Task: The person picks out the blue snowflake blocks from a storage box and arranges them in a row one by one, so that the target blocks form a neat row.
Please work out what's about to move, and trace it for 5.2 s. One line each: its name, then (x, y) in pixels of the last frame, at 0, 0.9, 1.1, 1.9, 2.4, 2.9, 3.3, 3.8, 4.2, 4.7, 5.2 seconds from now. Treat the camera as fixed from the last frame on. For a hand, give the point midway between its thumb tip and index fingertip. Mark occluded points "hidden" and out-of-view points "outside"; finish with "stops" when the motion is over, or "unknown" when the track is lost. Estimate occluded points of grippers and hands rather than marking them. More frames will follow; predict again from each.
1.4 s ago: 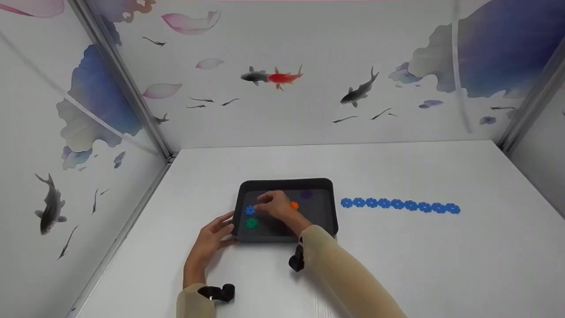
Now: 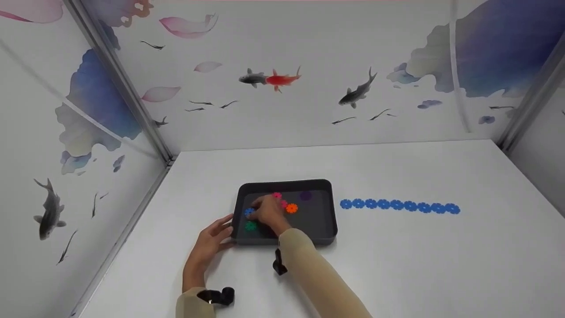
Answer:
blue snowflake block: (249, 213) (249, 213) (249, 213) (251, 208) (256, 201) (258, 203) (273, 201) (295, 210) (311, 209) (341, 199) (381, 186)
right hand: (254, 211) (254, 213) (254, 213) (255, 208) (261, 202) (265, 204) (279, 202) (300, 212) (315, 211) (343, 202) (383, 187)

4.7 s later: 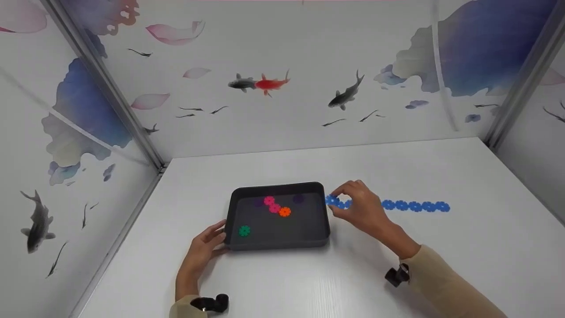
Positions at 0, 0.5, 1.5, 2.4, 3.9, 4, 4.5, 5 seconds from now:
blue snowflake block: (332, 201) (371, 187) (460, 171) (462, 201) (456, 206) stops
right hand: (335, 203) (373, 188) (463, 173) (464, 202) (457, 207) stops

